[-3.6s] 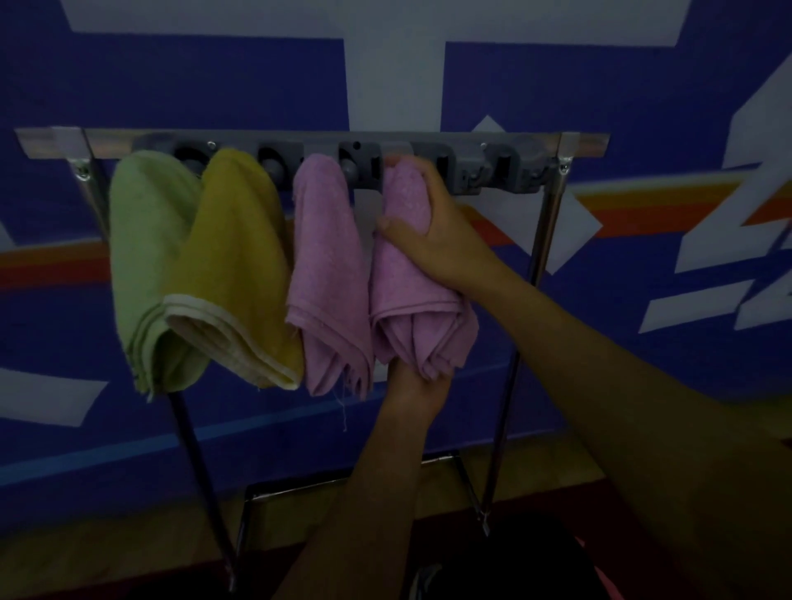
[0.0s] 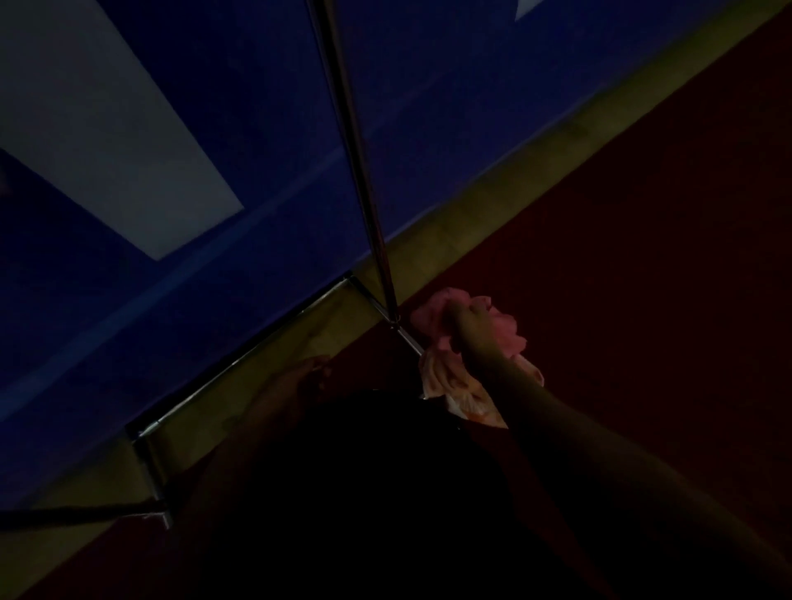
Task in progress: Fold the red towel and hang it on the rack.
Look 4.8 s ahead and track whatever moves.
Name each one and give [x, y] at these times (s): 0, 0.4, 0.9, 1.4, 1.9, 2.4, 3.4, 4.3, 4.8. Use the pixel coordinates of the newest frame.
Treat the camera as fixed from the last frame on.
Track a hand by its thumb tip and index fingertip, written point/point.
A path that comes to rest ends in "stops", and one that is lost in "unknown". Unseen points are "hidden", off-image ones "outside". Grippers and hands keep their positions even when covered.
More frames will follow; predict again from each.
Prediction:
red towel: [468, 322] [347, 387] outside outside outside outside outside outside outside
left hand: [316, 370]/[324, 366] [295, 379]/[279, 332] [117, 461]/[175, 431] outside [65, 446]/[64, 449] [34, 407]/[66, 398] outside outside outside
right hand: [450, 302]/[443, 309] [333, 262]/[321, 281] [105, 335]/[125, 337] [0, 436]/[74, 467] outside/[110, 379] [124, 226]/[108, 260] [141, 248]/[140, 253] [211, 236]/[224, 243] [236, 199]/[239, 219]

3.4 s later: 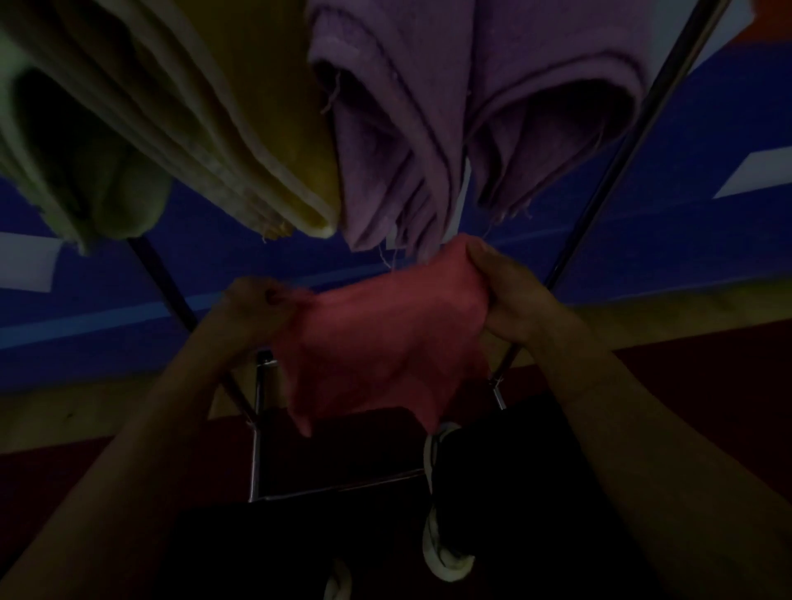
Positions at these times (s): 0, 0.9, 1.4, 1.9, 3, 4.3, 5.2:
red towel: [386, 339] [390, 352] [399, 342] [391, 347] [379, 345] [357, 378] [384, 392]
left hand: [300, 300]/[300, 304] [271, 278]/[264, 287] [269, 309]/[271, 305] [275, 268]/[283, 255] [264, 255]/[280, 253] [262, 230]/[278, 234] [407, 344]/[388, 350]
right hand: [467, 245]/[447, 247] [485, 255]/[482, 261] [514, 241]/[506, 252] [515, 258]/[505, 247] [488, 254]/[484, 255] [420, 384]/[421, 378] [396, 308]/[394, 330]

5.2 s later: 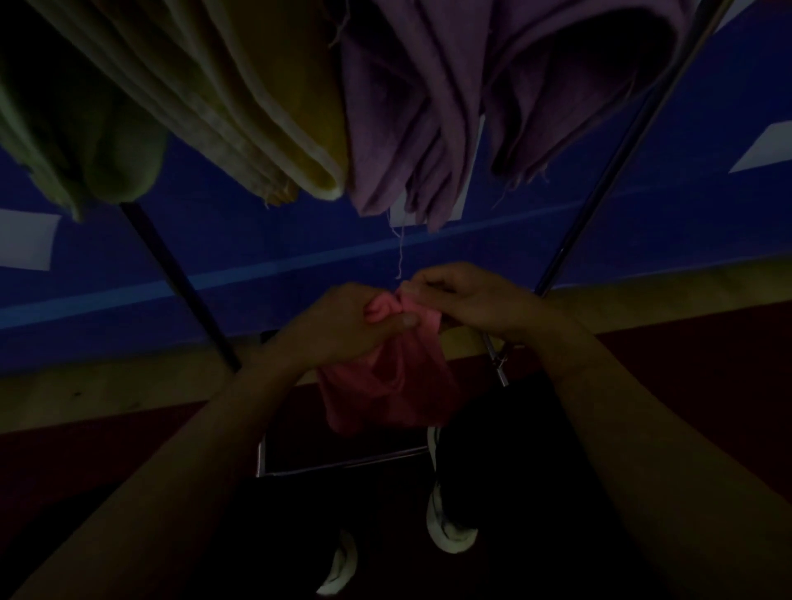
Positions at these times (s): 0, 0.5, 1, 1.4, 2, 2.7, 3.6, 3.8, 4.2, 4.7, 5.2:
red towel: [391, 369] [387, 354] [381, 354] [380, 351] [378, 352] [381, 352] [391, 338] [403, 328] [425, 317] [424, 314] [438, 317]
left hand: [414, 320]/[395, 327] [420, 294]/[401, 299] [394, 273]/[394, 285] [397, 276]/[398, 290] [385, 262]/[392, 278] [393, 271]/[402, 281] [369, 301]/[374, 300] [349, 271]/[356, 301] [314, 270]/[304, 294] [308, 246]/[311, 263] [319, 303]/[324, 299]
right hand: [403, 283]/[401, 306] [417, 276]/[413, 281] [422, 272]/[410, 271] [422, 279]/[414, 273] [407, 299]/[399, 262] [413, 280]/[413, 266] [487, 235]/[497, 242] [522, 232]/[528, 243] [560, 222]/[559, 235] [561, 218]/[558, 232] [555, 221]/[552, 235]

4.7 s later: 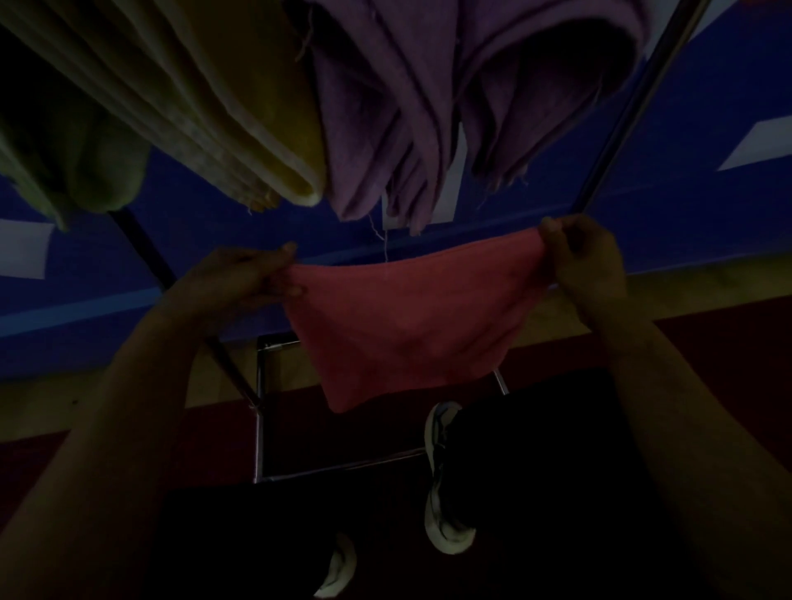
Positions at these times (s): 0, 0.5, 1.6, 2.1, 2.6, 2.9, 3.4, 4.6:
red towel: [415, 315] [428, 318] [427, 314] [432, 358] [372, 353] [364, 353] [354, 323] [388, 351]
left hand: [298, 251]/[302, 267] [310, 306]/[314, 303] [278, 290]/[287, 293] [430, 316]/[423, 316] [369, 250]/[375, 266] [289, 217]/[293, 248] [280, 224]/[274, 265] [396, 299]/[407, 297]
right hand: [547, 219]/[545, 233] [542, 221]/[540, 236] [528, 221]/[531, 233] [409, 299]/[416, 300] [390, 375]/[395, 365] [411, 390]/[392, 367] [426, 319]/[433, 330] [414, 296]/[406, 288]

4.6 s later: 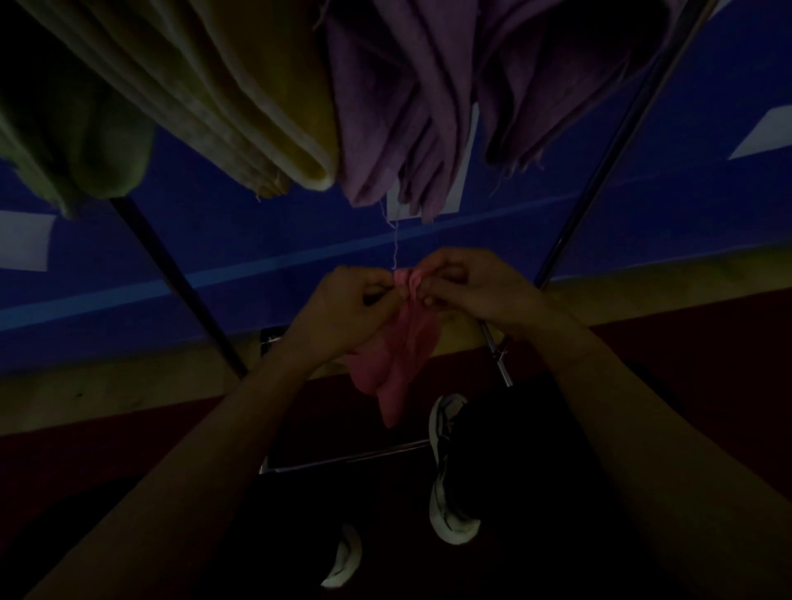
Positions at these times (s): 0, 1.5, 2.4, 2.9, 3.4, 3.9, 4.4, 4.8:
red towel: [396, 343] [418, 359] [416, 358] [394, 338] [358, 324] [387, 319] [370, 306] [405, 327]
left hand: [403, 290]/[415, 288] [401, 268]/[404, 297] [387, 257]/[401, 282] [393, 268]/[398, 273] [337, 240]/[339, 250] [316, 231]/[325, 246] [333, 229]/[335, 245] [355, 242]/[351, 256]
right hand: [421, 287]/[414, 279] [417, 269]/[422, 262] [410, 267]/[414, 270] [399, 290]/[417, 306] [411, 345]/[414, 347] [413, 284]/[411, 282] [446, 264]/[469, 276] [451, 254]/[476, 266]

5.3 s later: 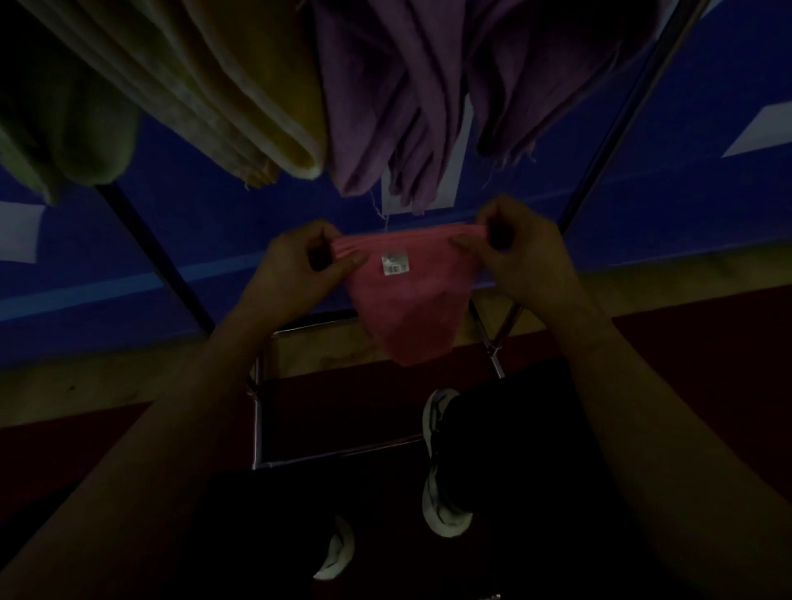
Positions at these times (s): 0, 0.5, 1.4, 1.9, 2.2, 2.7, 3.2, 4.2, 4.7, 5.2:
red towel: [411, 289] [409, 319] [410, 295] [431, 303] [426, 272] [415, 304] [402, 323] [428, 322] [428, 289] [411, 321]
left hand: [362, 255]/[346, 256] [363, 271]/[353, 249] [362, 250]/[363, 246] [370, 269]/[352, 266] [368, 276]/[353, 273] [364, 247]/[377, 239] [347, 233]/[386, 233] [324, 236]/[345, 236] [371, 256]/[368, 229] [387, 310]/[392, 275]
right hand: [458, 233]/[481, 235] [459, 246]/[468, 249] [489, 204]/[484, 209] [477, 218]/[469, 221] [480, 216]/[469, 211] [493, 201]/[485, 201] [486, 200]/[490, 180] [434, 250]/[412, 248] [452, 245]/[443, 249] [442, 242]/[431, 272]

